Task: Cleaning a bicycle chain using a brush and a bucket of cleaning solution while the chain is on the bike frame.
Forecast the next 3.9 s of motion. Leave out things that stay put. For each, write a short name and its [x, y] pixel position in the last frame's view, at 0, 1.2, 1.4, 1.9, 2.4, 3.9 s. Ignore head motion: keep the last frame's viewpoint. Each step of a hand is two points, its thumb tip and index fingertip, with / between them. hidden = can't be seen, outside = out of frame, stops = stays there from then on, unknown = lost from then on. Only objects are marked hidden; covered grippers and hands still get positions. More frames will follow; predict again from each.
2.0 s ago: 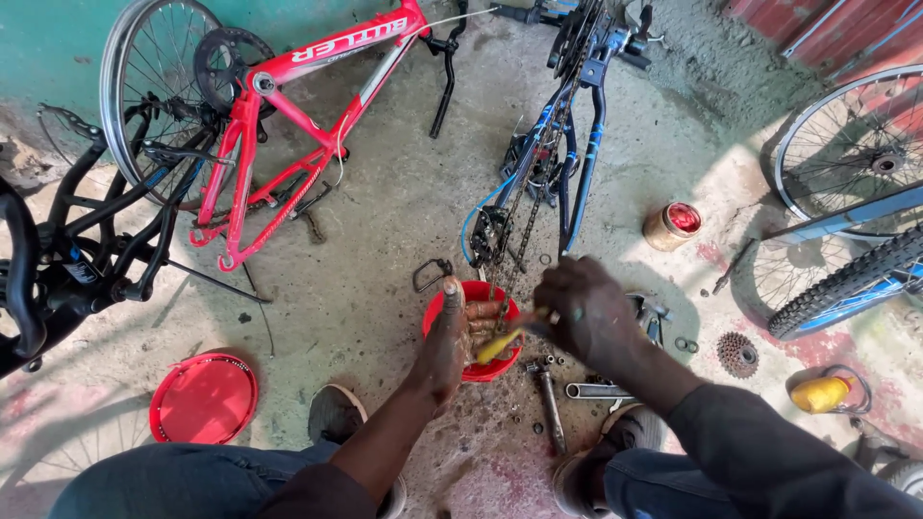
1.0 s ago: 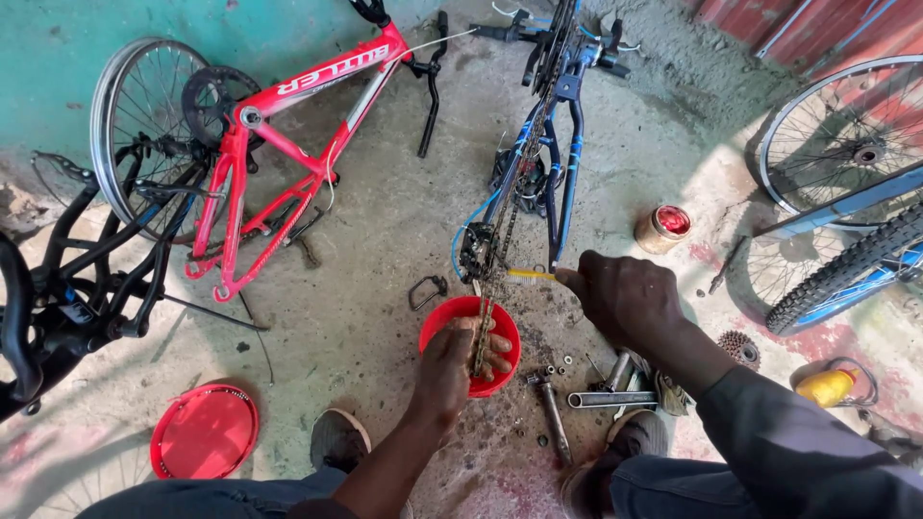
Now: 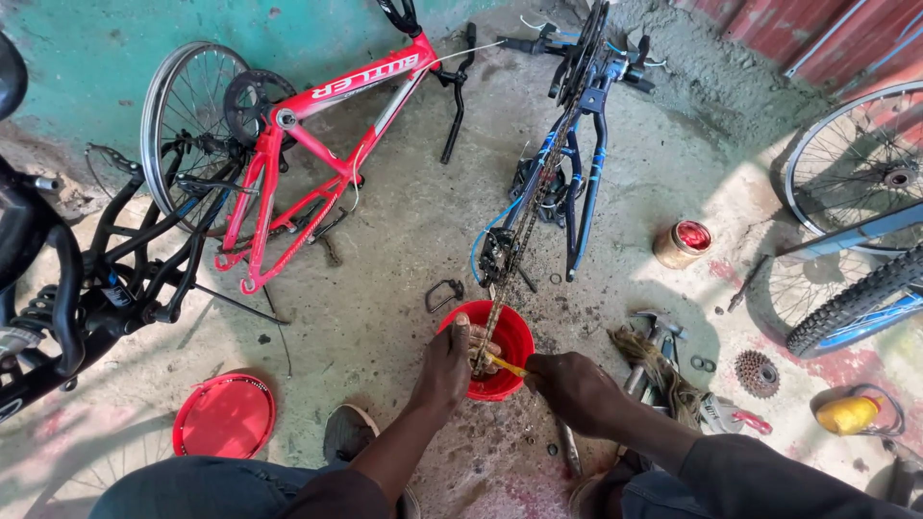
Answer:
yellow toothbrush: [508, 366] [513, 365] [529, 308] [512, 361] [525, 308] [518, 307]
left hand: [463, 314]/[482, 347] [456, 314]/[478, 339] [455, 311]/[482, 339] [461, 309]/[489, 330] [449, 302]/[480, 323] [482, 325]/[505, 342]
right hand: [542, 374]/[538, 388] [547, 373]/[542, 384] [560, 343]/[549, 350] [548, 370]/[532, 376] [548, 334]/[538, 346] [538, 332]/[546, 351]

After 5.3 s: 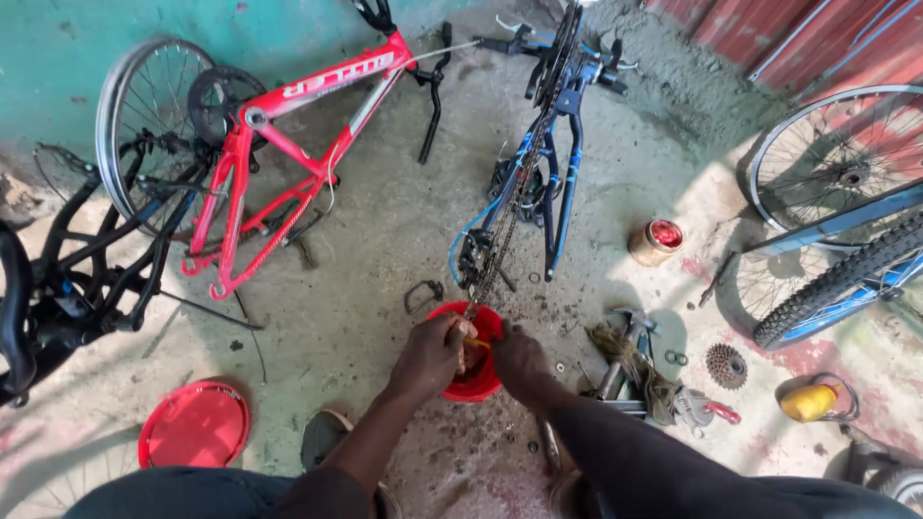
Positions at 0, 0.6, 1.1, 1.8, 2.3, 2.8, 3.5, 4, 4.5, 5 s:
yellow toothbrush: [480, 343] [490, 353] [500, 363] [504, 314] [503, 328] [522, 301] [492, 329] [494, 291] [490, 305] [480, 356]
red plastic bucket: [467, 352] [509, 345] [488, 357] stops
left hand: [459, 323]/[471, 334] [466, 325]/[473, 323] [468, 328]/[478, 332] [470, 351]/[476, 317] [484, 353]/[496, 343] [487, 357]/[487, 365] [466, 338]/[487, 354] [448, 330]/[460, 340] [449, 330]/[469, 333] [431, 301]/[473, 323]
right hand: [502, 349]/[499, 347] [497, 361]/[505, 343] [519, 363]/[517, 364] [543, 319]/[535, 319] [549, 323]/[535, 321] [558, 310]/[553, 304] [542, 334]/[512, 321] [532, 314]/[512, 299] [533, 328]/[504, 302] [536, 342]/[516, 340]

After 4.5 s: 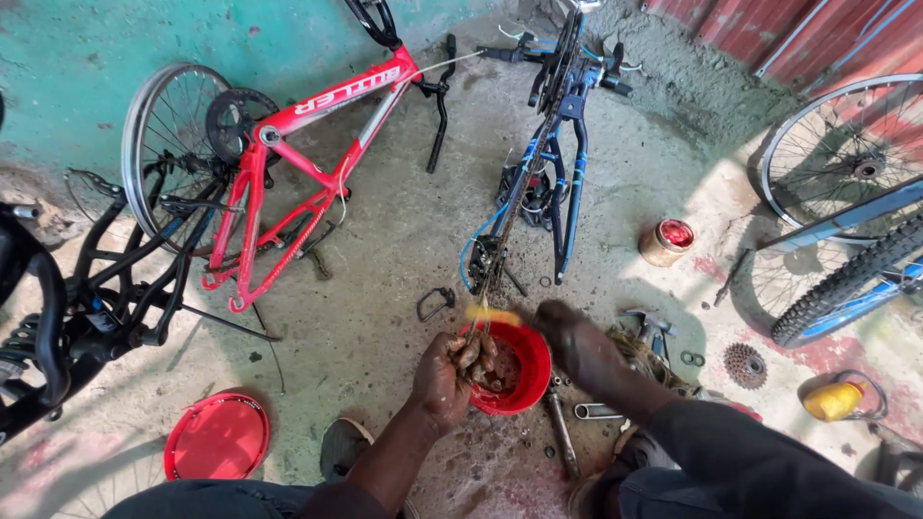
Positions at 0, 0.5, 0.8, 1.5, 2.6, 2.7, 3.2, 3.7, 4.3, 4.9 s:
yellow toothbrush: [498, 316] [488, 366] [492, 357] [532, 320] [495, 373] [504, 336] [498, 374] [507, 324] [499, 359] [501, 367]
left hand: [458, 340]/[477, 344] [440, 312]/[482, 333] [441, 311]/[464, 329] [452, 313]/[480, 332] [441, 318]/[465, 351] [443, 319]/[464, 358] [442, 319]/[464, 349] [440, 320]/[460, 352] [461, 336]/[475, 345] [478, 369]/[477, 358]
right hand: [540, 338]/[512, 312] [544, 352]/[523, 349] [540, 349]/[527, 352] [571, 331]/[568, 337] [526, 381]/[517, 390] [530, 358]/[519, 366] [532, 377]/[522, 388] [534, 350]/[520, 353] [528, 369]/[516, 372] [523, 387]/[515, 402]

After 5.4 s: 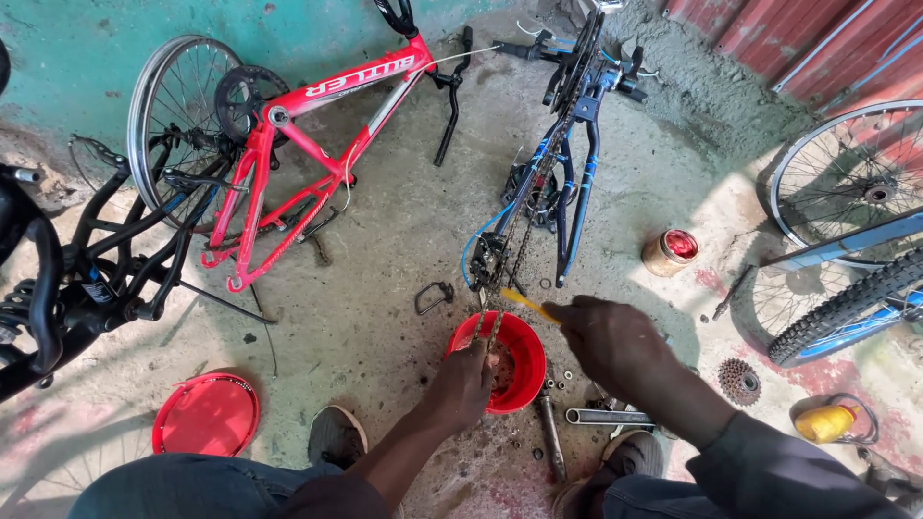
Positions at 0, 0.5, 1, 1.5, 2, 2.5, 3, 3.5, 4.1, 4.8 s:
yellow toothbrush: [528, 303] [511, 317] [499, 336] [531, 286] [519, 267] [549, 303] hidden hidden [523, 334] [519, 332]
red plastic bucket: [498, 362] [498, 362] [498, 362] [498, 362] [498, 362] [498, 362] [536, 371] [505, 384] [502, 349] [502, 349]
left hand: [485, 367]/[485, 358] [466, 332]/[482, 349] [449, 314]/[462, 323] [480, 324]/[496, 317] [499, 313]/[519, 310] [477, 324]/[489, 327] [483, 329]/[486, 336] [489, 333]/[497, 333] [473, 333]/[496, 330] [489, 347]/[510, 333]
right hand: [572, 332]/[548, 313] [548, 334]/[542, 341] [541, 345]/[533, 338] [560, 312]/[544, 306] [497, 302]/[492, 317] [560, 326]/[549, 334] [535, 397]/[535, 396] [498, 385]/[499, 378] [571, 339]/[575, 363] [558, 335]/[551, 334]

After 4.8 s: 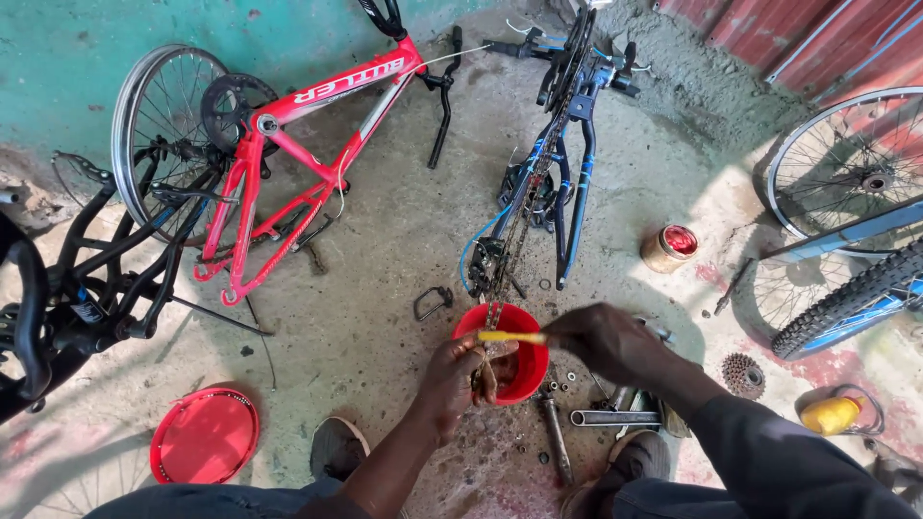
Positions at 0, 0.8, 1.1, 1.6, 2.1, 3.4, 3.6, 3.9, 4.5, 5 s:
yellow toothbrush: [512, 337] [512, 345] [514, 340] [511, 347] [524, 291] [523, 314] [522, 346] [534, 340] [514, 355] [514, 326]
left hand: [482, 354]/[503, 338] [483, 366]/[507, 365] [482, 365]/[507, 360] [448, 322]/[498, 330] [451, 327]/[504, 337] [487, 359]/[501, 385] [487, 360]/[498, 387] [478, 345]/[494, 379] [461, 332]/[492, 340] [454, 329]/[491, 341]
right hand: [551, 341]/[545, 339] [558, 344]/[541, 346] [558, 343]/[545, 342] [553, 344]/[542, 346] [561, 307]/[556, 311] [557, 313]/[546, 318] [548, 342]/[541, 340] [549, 340]/[555, 340] [543, 354]/[545, 360] [541, 347]/[547, 355]

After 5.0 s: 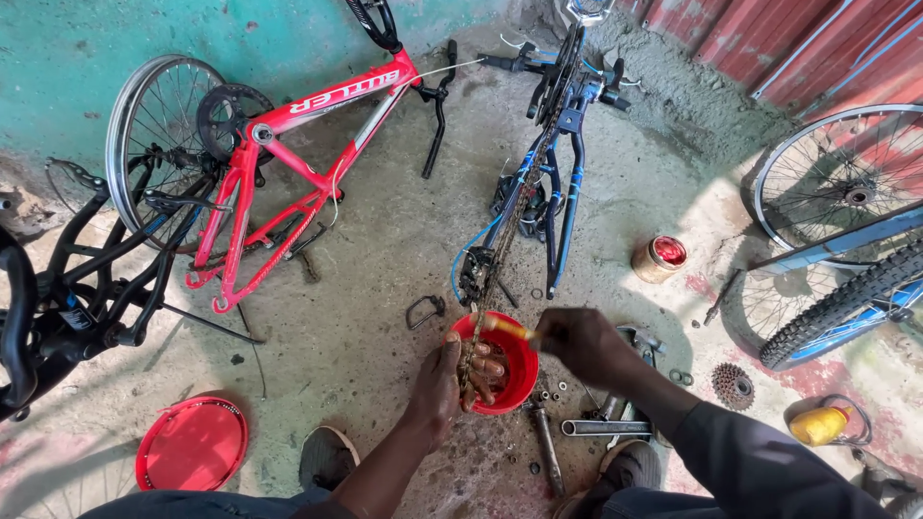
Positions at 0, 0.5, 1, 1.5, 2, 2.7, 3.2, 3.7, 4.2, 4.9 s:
yellow toothbrush: [509, 329] [508, 352] [500, 367] [516, 317] [523, 309] [509, 349] [546, 315] [512, 343] [495, 353] hidden
bicycle chain: [500, 257] [503, 251] [505, 252] [500, 254] [504, 251] [511, 243] [516, 235] [507, 250] [498, 259] [502, 259]
red plastic bucket: [490, 363] [490, 363] [490, 363] [490, 363] [490, 363] [490, 363] [490, 363] [490, 363] [490, 363] [517, 413]
left hand: [449, 332]/[486, 344] [446, 328]/[488, 348] [442, 328]/[486, 350] [442, 328]/[485, 344] [472, 338]/[487, 347] [487, 305]/[500, 308] [482, 302]/[493, 294] [471, 337]/[485, 356] [467, 341]/[481, 348] [472, 348]/[485, 349]
right hand: [536, 350]/[542, 358] [535, 360]/[542, 369] [532, 369]/[536, 382] [538, 343]/[537, 355] [539, 329]/[550, 342] [534, 358]/[543, 369] [581, 330]/[591, 342] [541, 357]/[543, 372] [524, 347]/[527, 344] [498, 406]/[503, 402]

